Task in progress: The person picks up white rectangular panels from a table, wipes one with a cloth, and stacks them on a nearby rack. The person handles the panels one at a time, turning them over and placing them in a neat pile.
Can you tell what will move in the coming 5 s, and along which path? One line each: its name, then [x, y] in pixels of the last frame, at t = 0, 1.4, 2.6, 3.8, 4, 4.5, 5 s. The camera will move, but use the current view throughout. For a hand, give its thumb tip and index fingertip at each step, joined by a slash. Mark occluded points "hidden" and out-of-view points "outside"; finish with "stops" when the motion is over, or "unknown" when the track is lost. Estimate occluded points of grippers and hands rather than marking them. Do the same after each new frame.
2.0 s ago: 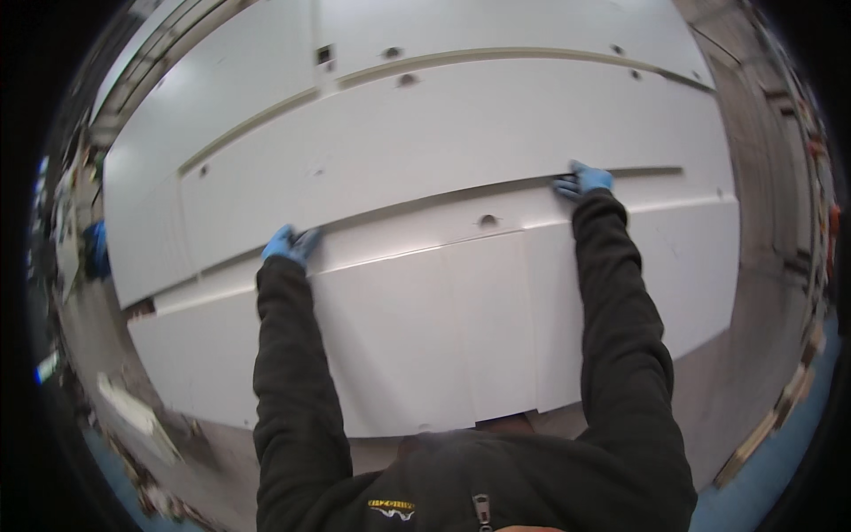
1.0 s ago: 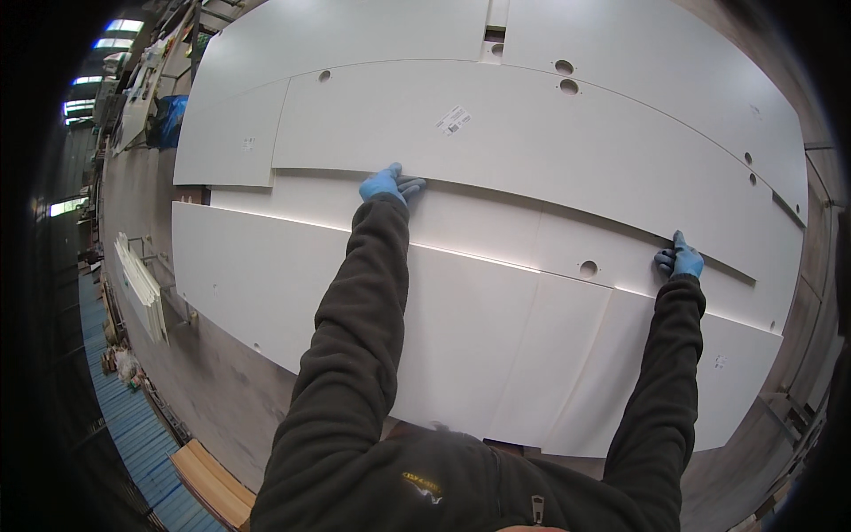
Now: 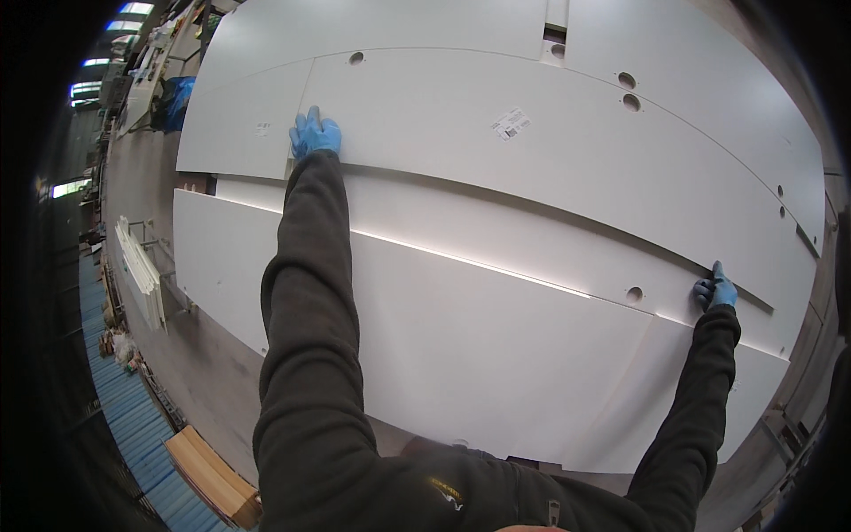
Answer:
long white panel with hinge holes: [606, 157] [499, 132] stops
left hand: [327, 122]/[314, 110] [511, 433]/[525, 435] [355, 467]/[363, 481] [224, 373]/[224, 364] [204, 353]/[212, 355] [202, 351]/[209, 348] [179, 335]/[183, 328]
right hand: [718, 259]/[717, 276] [613, 353]/[601, 354] [358, 431]/[362, 428] [194, 361]/[201, 357] [192, 351]/[198, 348] [185, 348]/[192, 344] [161, 333]/[168, 330]

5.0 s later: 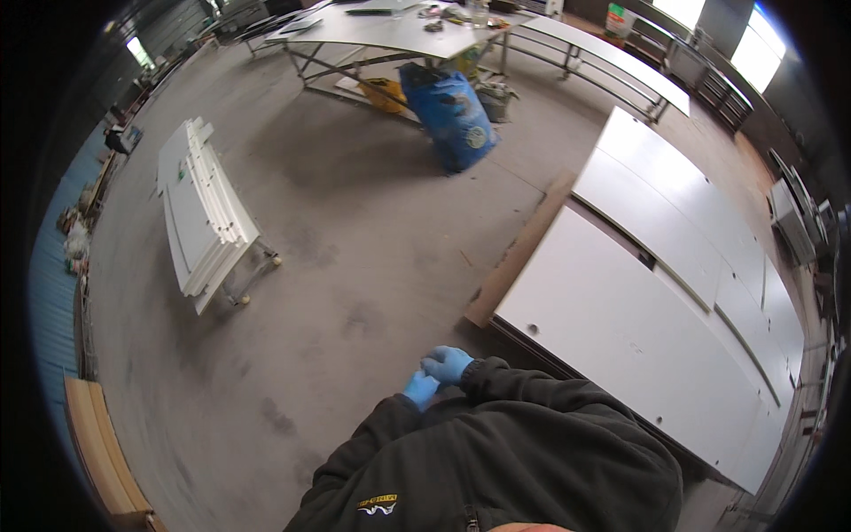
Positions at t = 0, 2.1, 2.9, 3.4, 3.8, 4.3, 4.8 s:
left hand: [438, 378]/[443, 370] [330, 111]/[336, 113] [304, 75]/[308, 74] [305, 55]/[308, 57] [305, 49]/[306, 51] [322, 38]/[323, 41] [325, 41]/[326, 45]
right hand: [424, 362]/[427, 362] [319, 86]/[321, 96] [296, 69]/[299, 76] [303, 51]/[306, 56] [306, 47]/[307, 52] [329, 44]/[329, 48] [338, 43]/[334, 46]

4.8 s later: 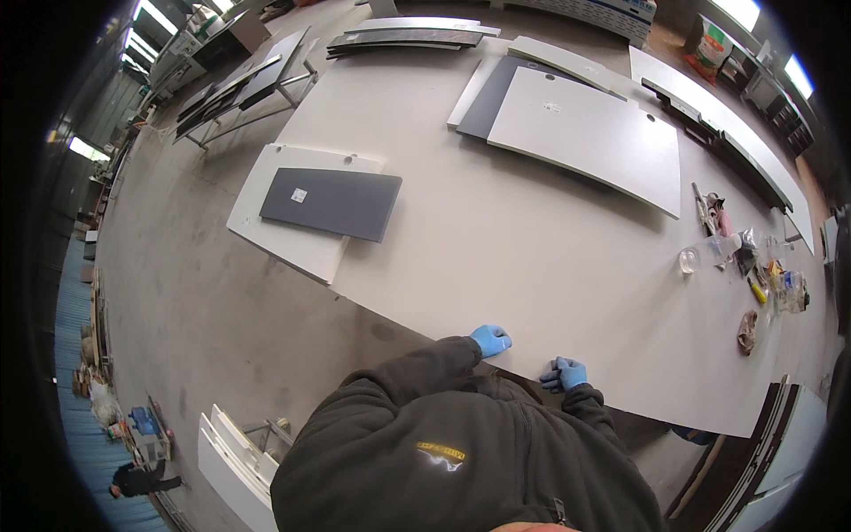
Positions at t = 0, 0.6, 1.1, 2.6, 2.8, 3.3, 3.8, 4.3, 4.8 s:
crumpled beige cloth: [747, 332] [747, 332] [747, 332] [747, 332] [747, 332] [747, 332] [747, 332] [745, 325] [619, 301]
clear plastic bottle with white cap: [706, 254] [706, 254] [706, 254] [706, 254] [706, 254] [704, 246] [712, 227] stops
left hand: [510, 341]/[506, 340] [483, 311]/[488, 324] [485, 312]/[483, 320] [577, 338]/[579, 319] [626, 329]/[624, 291] [693, 268]/[686, 225] [690, 250]/[684, 211] [624, 376]/[612, 349] [621, 360]/[615, 334]
right hand: [559, 357]/[552, 365] [556, 369]/[548, 376] [538, 373]/[531, 379] [505, 471]/[501, 469] [518, 485]/[513, 484] [559, 465]/[552, 465] [717, 394]/[718, 391] [738, 319]/[750, 313] [608, 304]/[614, 293]

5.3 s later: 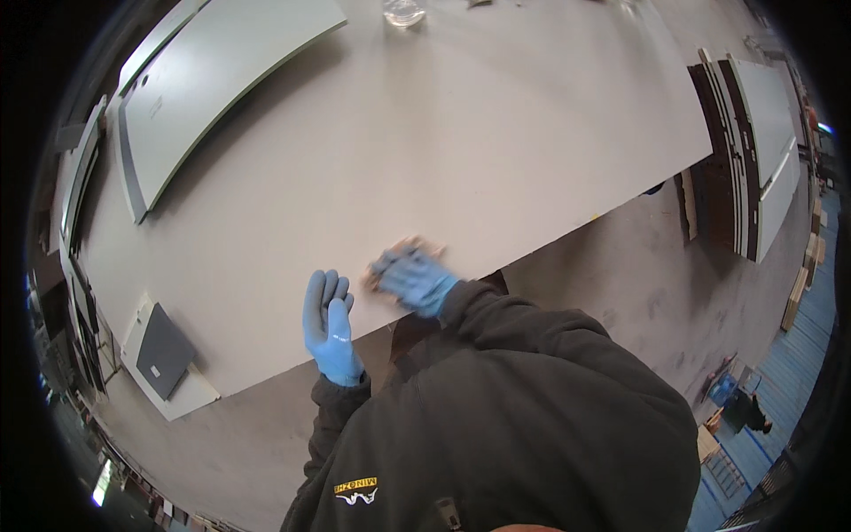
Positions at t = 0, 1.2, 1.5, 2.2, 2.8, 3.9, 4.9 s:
crumpled beige cloth: [403, 266] [513, 56] [499, 30] [498, 18] stops
left hand: [334, 302]/[319, 276] [502, 180]/[483, 164] [479, 206]/[456, 189] [392, 243]/[378, 226] [391, 279]/[382, 260] [360, 341]/[360, 321] [254, 386]/[248, 368]
right hand: [397, 294]/[384, 279] [492, 83]/[488, 53] [486, 50]/[477, 29] [496, 122]/[503, 91] [488, 177]/[502, 152] [435, 308]/[450, 281] [294, 332]/[286, 317]

